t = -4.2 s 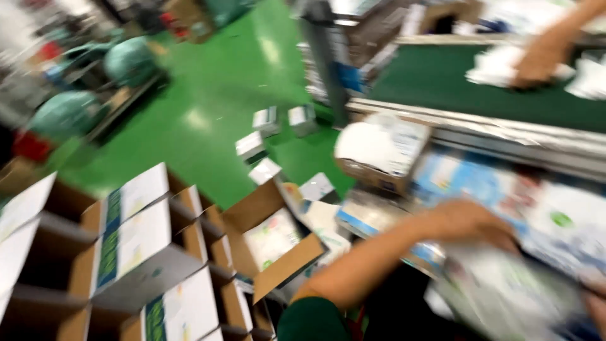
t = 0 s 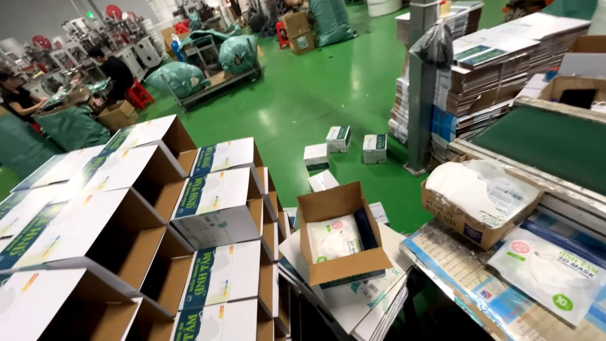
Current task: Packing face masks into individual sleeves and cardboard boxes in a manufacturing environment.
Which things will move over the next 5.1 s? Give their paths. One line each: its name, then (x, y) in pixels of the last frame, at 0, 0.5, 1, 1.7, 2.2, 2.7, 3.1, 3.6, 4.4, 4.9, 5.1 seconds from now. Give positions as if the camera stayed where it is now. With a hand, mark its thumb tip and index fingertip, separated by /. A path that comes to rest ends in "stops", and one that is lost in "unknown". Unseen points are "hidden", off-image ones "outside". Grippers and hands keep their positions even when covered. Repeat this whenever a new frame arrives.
white and navy mask pouch: hidden hidden outside outside outside outside outside (592, 284) (558, 248) stops
stack of white face masks: hidden hidden outside outside outside outside outside outside outside outside (563, 274)

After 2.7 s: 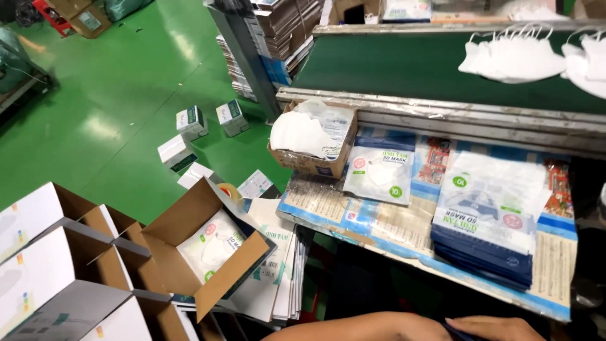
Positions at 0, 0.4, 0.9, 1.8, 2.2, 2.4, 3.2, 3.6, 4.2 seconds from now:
white and navy mask pouch: (464, 334) (470, 318) (405, 187) (380, 169) stops
stack of white face masks: (511, 57) (511, 57) (511, 57) (452, 70) (407, 159) (375, 205) (365, 215) (371, 226) (392, 259)
right hand: (475, 324)/(462, 298) (476, 308)/(476, 300) (459, 176)/(461, 164) (466, 110)/(483, 93) (410, 207)/(407, 196) (385, 242)/(378, 225) (372, 231)/(376, 205) (378, 247)/(381, 215) (424, 256)/(422, 245)

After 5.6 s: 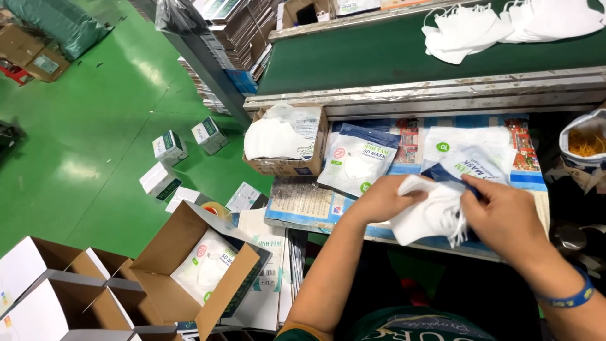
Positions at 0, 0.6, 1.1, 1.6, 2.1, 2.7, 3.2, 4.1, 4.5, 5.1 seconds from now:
white and navy mask pouch: (473, 172) (477, 185) (477, 187) (476, 189) (464, 291) (462, 292) (362, 163) (350, 148) stops
stack of white face masks: (428, 210) (402, 206) (431, 209) (435, 215) hidden hidden hidden hidden hidden hidden
stack of white face masks: (464, 33) (464, 33) (464, 33) (464, 33) (464, 33) (464, 33) (464, 33) (397, 45) (399, 86) (417, 129)
left hand: (424, 197)/(434, 185) (383, 197)/(393, 181) (388, 187)/(399, 166) (439, 191)/(437, 184) (457, 285)/(470, 283) (427, 261)/(422, 254) (383, 176)/(374, 149) (395, 57)/(373, 52) (395, 88)/(397, 66) (375, 95)/(370, 100)
right hand: (466, 194)/(467, 178) (493, 183)/(483, 164) (471, 204)/(472, 195) (451, 207)/(455, 183) (451, 281)/(445, 230) (455, 253)/(454, 253) (397, 158)/(402, 154) (387, 86)/(405, 67) (426, 91)/(402, 95) (431, 142)/(414, 134)

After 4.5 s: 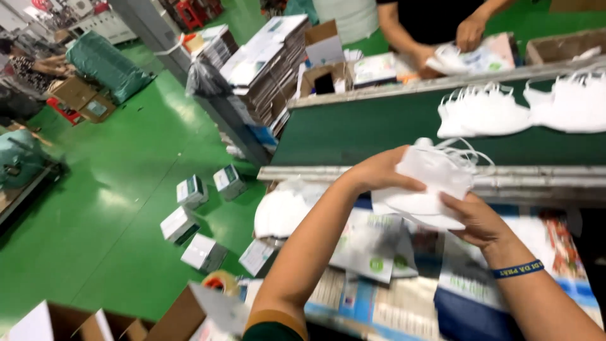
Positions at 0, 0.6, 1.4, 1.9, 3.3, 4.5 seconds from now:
white and navy mask pouch: (478, 279) (478, 279) (478, 279) (478, 279) (478, 279) (493, 279)
stack of white face masks: (426, 185) (466, 273) (502, 307) (507, 311) (373, 334) outside
left hand: (421, 183)/(423, 156) (400, 202)/(394, 202) (433, 268)/(423, 269) (471, 242)/(504, 227) (377, 321)/(372, 299) outside
right hand: (456, 183)/(428, 181) (464, 247)/(443, 231) (495, 274)/(469, 255) (493, 304)/(487, 284) (399, 328)/(399, 309) (498, 310)/(494, 288)

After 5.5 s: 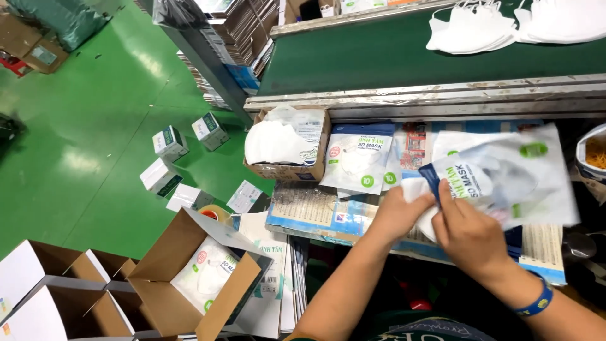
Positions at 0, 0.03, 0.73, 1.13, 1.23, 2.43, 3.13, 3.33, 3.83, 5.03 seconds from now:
white and navy mask pouch: (502, 180) (501, 177) (451, 311) (449, 280) (445, 270) (355, 145) stops
stack of white face masks: (471, 30) (471, 30) (471, 30) (471, 30) (471, 30) (387, 45) (375, 220) (366, 233) (403, 266) (444, 220)
left hand: (433, 197)/(436, 194) (431, 200)/(435, 193) (439, 320)/(439, 321) (423, 249)/(416, 245) (417, 235)/(408, 234) (371, 43)/(354, 42) (353, 214)/(353, 192) (354, 219)/(349, 198) (371, 252)/(374, 238) (436, 209)/(443, 196)
right hand: (439, 212)/(442, 181) (439, 213)/(442, 183) (454, 314)/(441, 300) (447, 251)/(446, 246) (449, 238)/(443, 230) (384, 73)/(405, 51) (378, 221)/(367, 199) (369, 226)/(363, 205) (424, 240)/(418, 229) (469, 201)/(463, 193)

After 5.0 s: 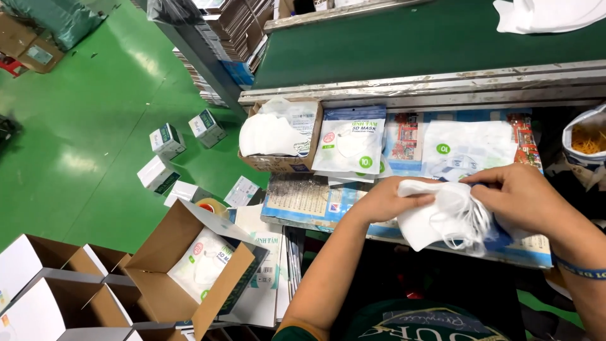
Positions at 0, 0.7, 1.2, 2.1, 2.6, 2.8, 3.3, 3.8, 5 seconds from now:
white and navy mask pouch: (473, 175) (475, 182) (446, 289) (380, 151) (371, 162) (369, 185) (381, 210) (297, 240) (208, 245)
stack of white face masks: (443, 216) (401, 198) hidden hidden hidden hidden hidden hidden hidden
left hand: (434, 204)/(442, 190) (428, 205)/(434, 196) (450, 316)/(455, 308) (358, 138)/(341, 108) (361, 163)/(332, 135) (348, 205)/(294, 152) (359, 218)/(336, 179) (280, 245)/(300, 209) (212, 247)/(192, 224)
right hand: (469, 196)/(462, 187) (432, 219)/(428, 187) (455, 298)/(435, 261) (401, 113)/(407, 128) (373, 154)/(375, 139) (385, 197)/(379, 169) (383, 213)/(375, 184) (352, 210)/(339, 191) (328, 225)/(321, 219)

